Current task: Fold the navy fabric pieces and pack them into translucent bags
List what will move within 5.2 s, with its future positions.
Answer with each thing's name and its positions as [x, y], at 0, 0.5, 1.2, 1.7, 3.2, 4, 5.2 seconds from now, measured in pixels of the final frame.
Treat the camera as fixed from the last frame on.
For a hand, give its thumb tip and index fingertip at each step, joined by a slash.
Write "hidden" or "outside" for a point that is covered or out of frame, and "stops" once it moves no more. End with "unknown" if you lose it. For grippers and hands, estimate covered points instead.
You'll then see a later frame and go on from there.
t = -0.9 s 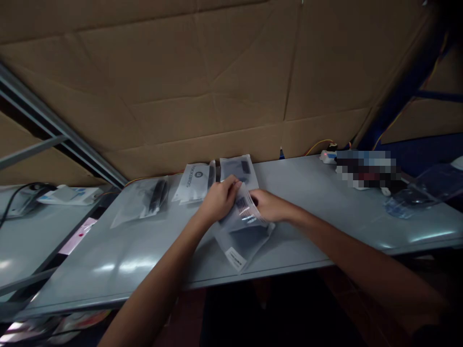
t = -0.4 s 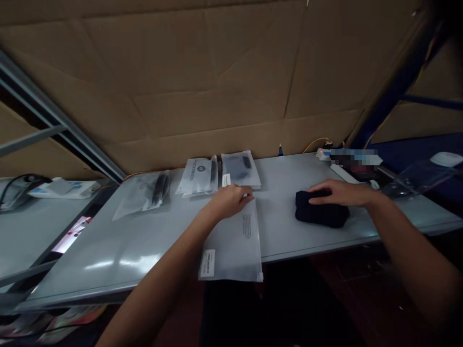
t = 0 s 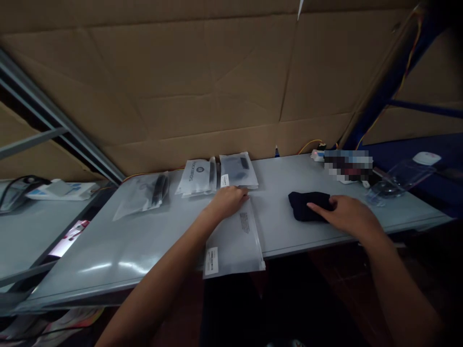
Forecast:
navy fabric piece: [313, 206] [295, 207] [290, 208] [277, 213] [279, 223] [278, 222] [282, 215]
translucent zip bag with white label: [234, 238] [229, 239] [199, 241] [188, 245] stops
left hand: [246, 197]/[244, 202] [237, 197]/[235, 201] [212, 198]/[212, 200] [237, 233]/[238, 225] [232, 275]/[245, 269] [230, 277]/[247, 269] [227, 201]/[229, 195]
right hand: [311, 202]/[329, 211] [259, 213]/[267, 212] [244, 217]/[249, 217] [316, 216]/[308, 208] [317, 260]/[305, 260] [319, 258]/[312, 256] [324, 190]/[321, 186]

